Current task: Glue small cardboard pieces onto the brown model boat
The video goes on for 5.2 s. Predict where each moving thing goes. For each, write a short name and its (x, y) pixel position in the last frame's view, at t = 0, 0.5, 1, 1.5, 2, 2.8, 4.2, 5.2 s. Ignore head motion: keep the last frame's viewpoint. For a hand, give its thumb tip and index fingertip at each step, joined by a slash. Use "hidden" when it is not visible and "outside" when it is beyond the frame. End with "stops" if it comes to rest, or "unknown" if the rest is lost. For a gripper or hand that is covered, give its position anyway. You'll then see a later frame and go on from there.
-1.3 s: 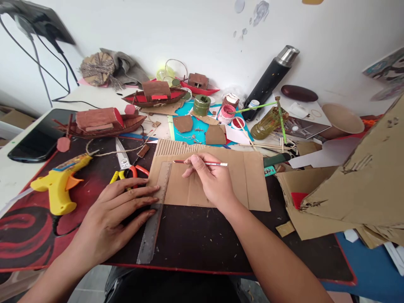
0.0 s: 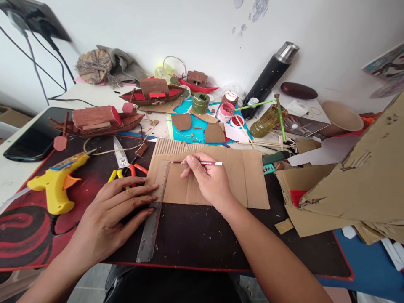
red and black pencil: (197, 162) (198, 164) (197, 163) (201, 165) (197, 168) (196, 169) (194, 177) (193, 176)
right hand: (185, 155)/(182, 165) (185, 155)/(183, 166) (185, 155)/(183, 166) (191, 154)/(187, 168) (186, 158)/(184, 173) (184, 159)/(183, 174) (180, 167)/(179, 186) (180, 166)/(179, 185)

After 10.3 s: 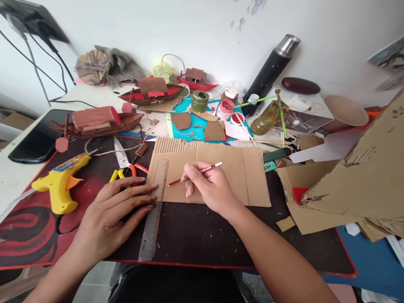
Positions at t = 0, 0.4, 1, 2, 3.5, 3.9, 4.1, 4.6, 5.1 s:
metal ruler: (155, 209) (154, 209) (161, 195) (163, 199) stops
red and black pencil: (195, 174) (198, 169) (201, 155) (202, 159) (194, 170) stops
left hand: (148, 203)/(157, 200) (144, 200)/(158, 196) (151, 193)/(164, 182) (151, 200)/(166, 189) stops
right hand: (182, 164)/(182, 181) (190, 156)/(189, 173) (196, 140)/(193, 158) (195, 146)/(192, 165) (186, 156)/(187, 175) stops

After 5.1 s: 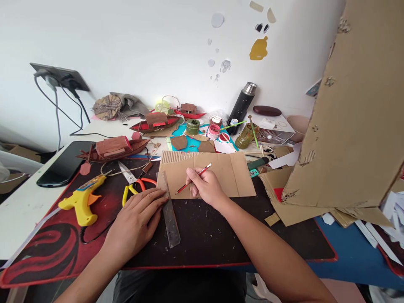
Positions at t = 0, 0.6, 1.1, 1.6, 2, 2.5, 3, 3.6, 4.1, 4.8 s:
metal ruler: (168, 208) (168, 208) (170, 204) (190, 203) (188, 204) (190, 205) (204, 193) (195, 197) (200, 198) (200, 198)
red and black pencil: (193, 178) (193, 178) (199, 173) (200, 168) (214, 168) (225, 172) (238, 166) (228, 171) (224, 174) (224, 173)
left hand: (160, 207)/(169, 199) (159, 208)/(169, 198) (157, 208)/(171, 194) (191, 218)/(192, 201) (191, 208)/(194, 198) (189, 211)/(191, 207) (197, 200)/(203, 195) (200, 214)/(204, 203) (197, 219)/(203, 204) (180, 218)/(185, 203)
right hand: (185, 167)/(187, 184) (185, 166)/(188, 184) (194, 159)/(192, 176) (200, 153)/(196, 171) (212, 153)/(206, 171) (225, 160)/(216, 175) (240, 153)/(228, 169) (229, 158)/(221, 174) (223, 160)/(216, 177) (222, 161)/(217, 178)

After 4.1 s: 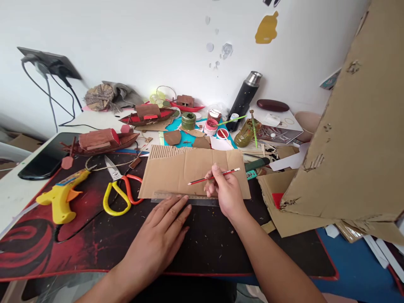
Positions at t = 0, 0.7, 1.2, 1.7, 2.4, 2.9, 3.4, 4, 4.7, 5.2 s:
left hand: (182, 223)/(190, 207) (164, 221)/(171, 204) (163, 220)/(171, 204) (164, 222)/(174, 204) (152, 218)/(169, 200) (153, 218)/(166, 207) (153, 220)/(169, 206) (153, 219)/(169, 206) (154, 216)/(169, 204) (153, 216)/(169, 204)
right hand: (213, 161)/(206, 179) (211, 161)/(207, 179) (211, 161)/(207, 180) (209, 163)/(205, 181) (209, 163)/(204, 182) (208, 164)/(204, 183) (205, 166)/(201, 184) (204, 167)/(200, 187) stops

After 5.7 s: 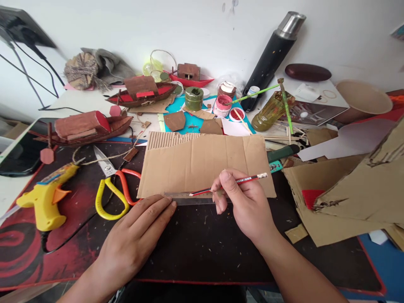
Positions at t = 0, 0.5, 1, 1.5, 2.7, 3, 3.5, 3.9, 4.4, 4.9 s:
red and black pencil: (228, 184) (228, 183) (233, 169) (240, 164) (243, 165) (242, 165) (244, 169) (243, 179) (250, 180) (248, 179)
right hand: (219, 167)/(212, 192) (221, 165)/(213, 190) (230, 149)/(220, 172) (235, 147)/(223, 168) (238, 145)/(229, 169) (238, 146)/(228, 170) (243, 147)/(231, 171) (241, 166)/(223, 181) (245, 159)/(236, 184) (242, 159)/(235, 183)

